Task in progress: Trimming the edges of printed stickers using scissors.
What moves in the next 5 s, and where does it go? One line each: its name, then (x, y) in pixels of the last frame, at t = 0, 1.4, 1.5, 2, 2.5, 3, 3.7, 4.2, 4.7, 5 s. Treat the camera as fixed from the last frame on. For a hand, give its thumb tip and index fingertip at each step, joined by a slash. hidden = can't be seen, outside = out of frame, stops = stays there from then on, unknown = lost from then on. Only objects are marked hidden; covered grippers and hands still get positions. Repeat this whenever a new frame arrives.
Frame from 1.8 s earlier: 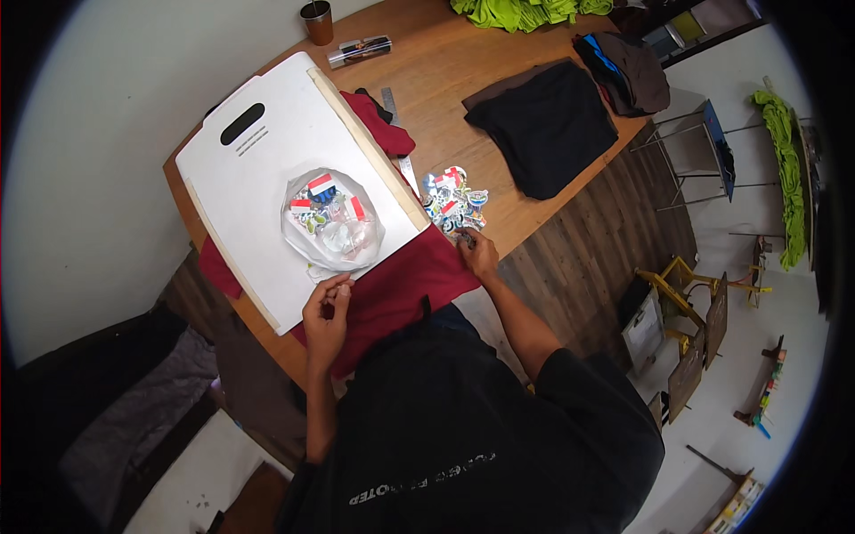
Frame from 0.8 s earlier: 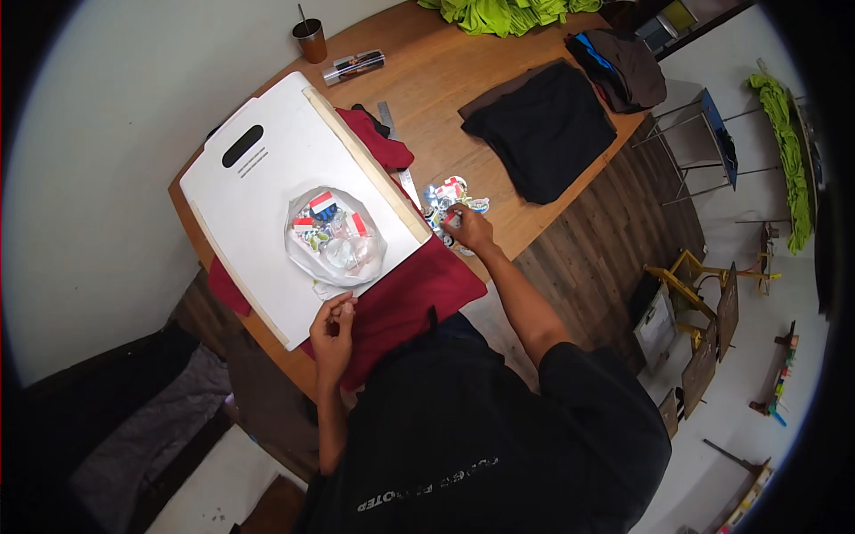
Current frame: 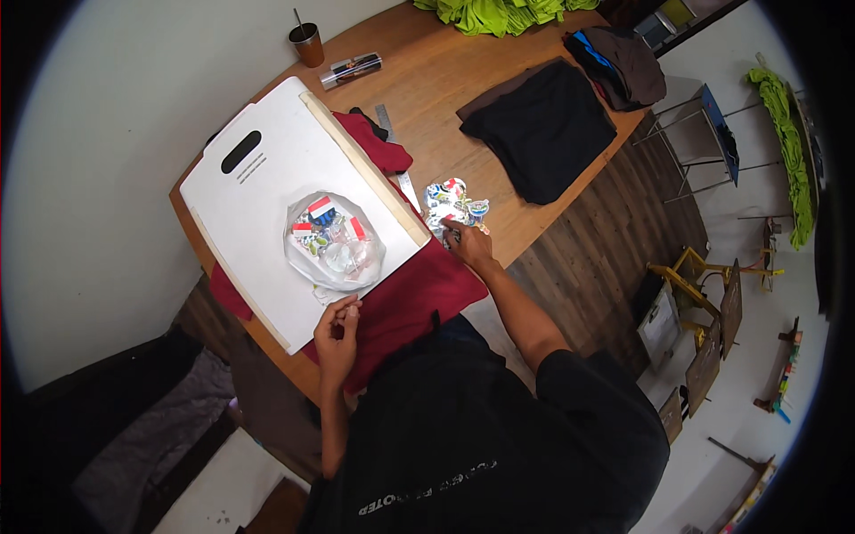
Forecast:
small black thread snips: (452, 228) (477, 209) (479, 197) (408, 226) (417, 234) (461, 211) (477, 194) (467, 197) (440, 230) (419, 214)
round white, blue and green sticker: hidden hidden (462, 209) (387, 242) (398, 258) (438, 225) (460, 215) (446, 218) (419, 255) (385, 248)
left hand: (348, 305)/(349, 294) (365, 284)/(365, 275) (371, 278)/(371, 268) (380, 256)/(373, 241) (385, 260)/(384, 255) (426, 235)/(421, 231) (451, 224)/(444, 222) (439, 229)/(433, 224) (411, 263)/(403, 253) (376, 258)/(368, 246)
right hand: (442, 230)/(441, 217) (456, 215)/(464, 214) (455, 204)/(462, 204) (383, 243)/(381, 236) (392, 250)/(387, 244) (438, 232)/(436, 223) (462, 219)/(459, 211) (450, 223)/(447, 213) (418, 254)/(416, 247) (387, 245)/(388, 235)

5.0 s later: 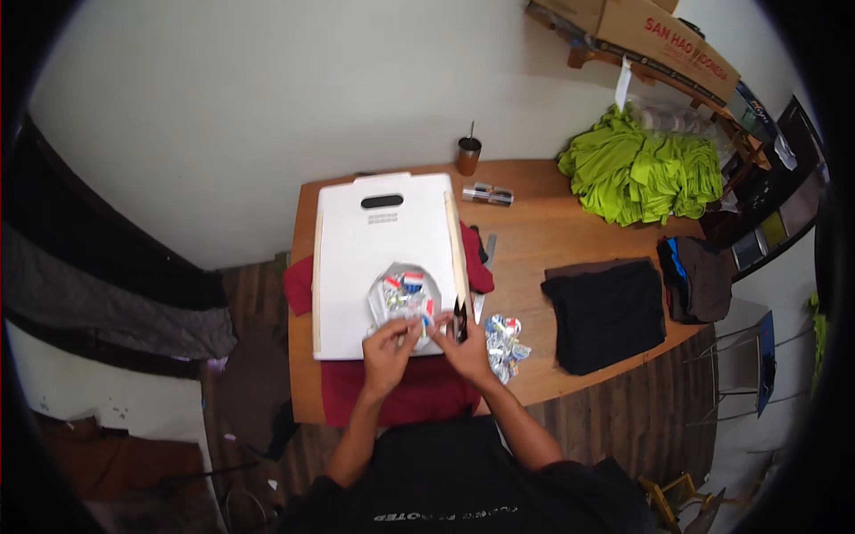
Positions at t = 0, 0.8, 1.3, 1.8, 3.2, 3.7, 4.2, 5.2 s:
small black thread snips: (461, 319) (438, 345) (451, 333) (426, 323) hidden (419, 329) stops
round white, blue and green sticker: (422, 328) (395, 308) (400, 312) (401, 312) hidden (401, 314) stops
left hand: (411, 331)/(411, 319) (388, 313)/(384, 291) (396, 316)/(391, 293) (395, 317)/(391, 293) unknown
right hand: (425, 327)/(430, 321) (432, 347)/(434, 340) (442, 334)/(438, 323) (428, 325)/(412, 333) unknown

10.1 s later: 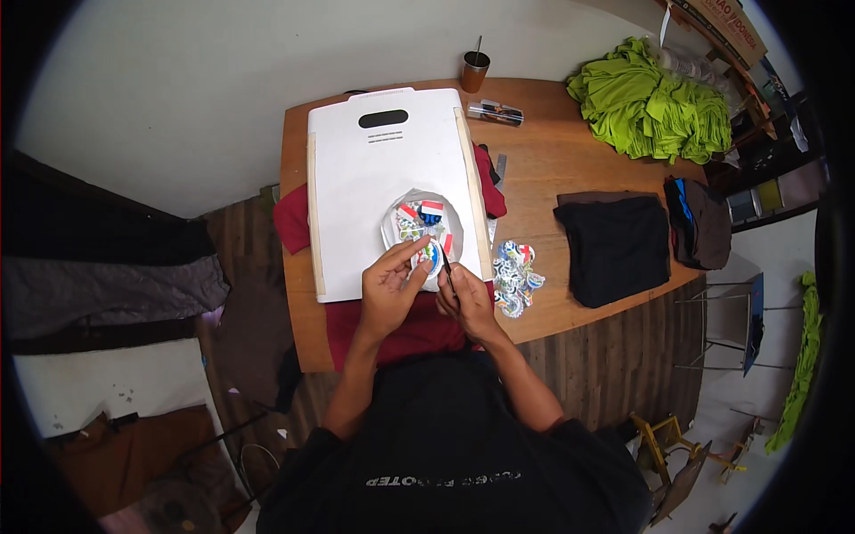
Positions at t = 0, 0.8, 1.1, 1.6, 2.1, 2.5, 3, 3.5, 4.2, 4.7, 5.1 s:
small black thread snips: (448, 270) (448, 270) (448, 270) (448, 269) (449, 268) (443, 273) (441, 276) (459, 249) (455, 267) (446, 272) (441, 273)

